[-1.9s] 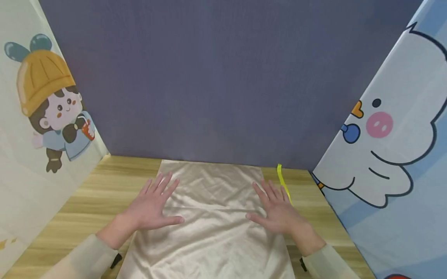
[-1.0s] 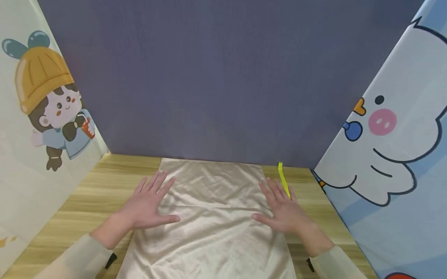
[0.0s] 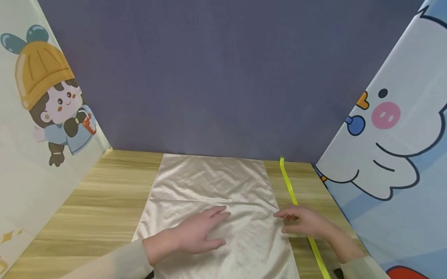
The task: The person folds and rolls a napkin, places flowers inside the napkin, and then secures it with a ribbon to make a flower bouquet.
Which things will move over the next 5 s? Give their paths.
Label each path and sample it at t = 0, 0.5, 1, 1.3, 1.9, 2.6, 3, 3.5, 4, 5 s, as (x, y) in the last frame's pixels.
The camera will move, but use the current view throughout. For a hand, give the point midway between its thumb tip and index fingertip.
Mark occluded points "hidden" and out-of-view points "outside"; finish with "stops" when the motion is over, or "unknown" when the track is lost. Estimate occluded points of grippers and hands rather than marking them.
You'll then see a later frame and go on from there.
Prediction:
left hand: (228, 228) (212, 220) (167, 186) (167, 188) (154, 189) (154, 189) (154, 192) unknown
right hand: (280, 225) (294, 257) (298, 272) (297, 272) (297, 278) outside outside (297, 276) (289, 241) (264, 202)

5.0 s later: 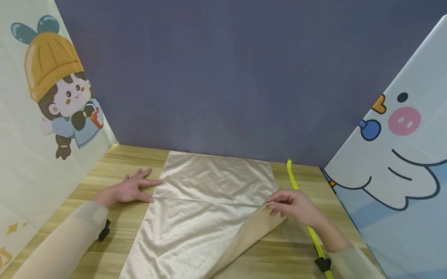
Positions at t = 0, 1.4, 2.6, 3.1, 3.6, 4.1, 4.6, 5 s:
beige satin napkin: (212, 209) (204, 204) (194, 198) (192, 197) (189, 195) (186, 192) stops
left hand: (159, 192) (159, 193) (158, 193) (158, 193) (158, 193) (156, 193) (144, 183) (144, 184)
right hand: (272, 205) (229, 161) (199, 145) (191, 146) (186, 146) (183, 140) (179, 146) (176, 154)

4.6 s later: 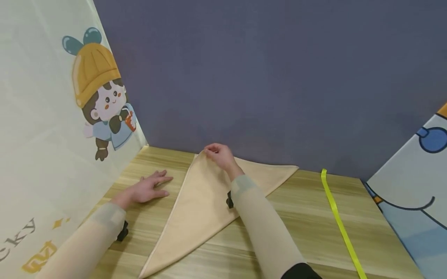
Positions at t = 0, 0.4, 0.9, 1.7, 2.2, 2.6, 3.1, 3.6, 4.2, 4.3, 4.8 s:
beige satin napkin: (210, 198) (210, 199) (214, 197) (214, 197) (216, 197) (219, 199) stops
left hand: (172, 186) (172, 187) (172, 185) (189, 197) (188, 207) (190, 211) (194, 211) (195, 224) (177, 247) (177, 244) (178, 240)
right hand: (206, 151) (203, 158) (210, 159) (274, 173) (285, 177) (288, 178) (290, 178) (269, 184) (233, 228) (233, 229) (225, 233)

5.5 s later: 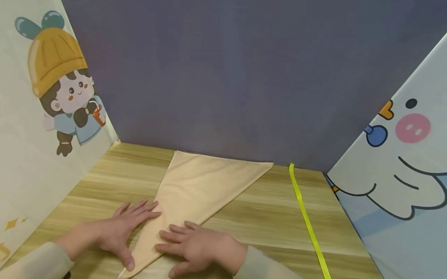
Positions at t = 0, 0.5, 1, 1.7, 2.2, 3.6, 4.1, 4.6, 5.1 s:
right hand: (162, 263) (168, 254) (181, 243) (211, 216) (212, 209) (209, 226) unknown

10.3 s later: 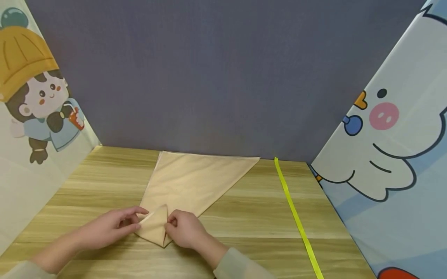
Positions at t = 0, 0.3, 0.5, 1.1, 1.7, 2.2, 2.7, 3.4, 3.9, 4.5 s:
left hand: (144, 222) (144, 226) (144, 231) (147, 245) (144, 248) (149, 236) (152, 234) (150, 238) (153, 228) (157, 226)
right hand: (166, 228) (169, 227) (163, 232) (166, 255) (172, 257) (177, 247) (180, 245) (177, 252) (180, 242) (182, 237)

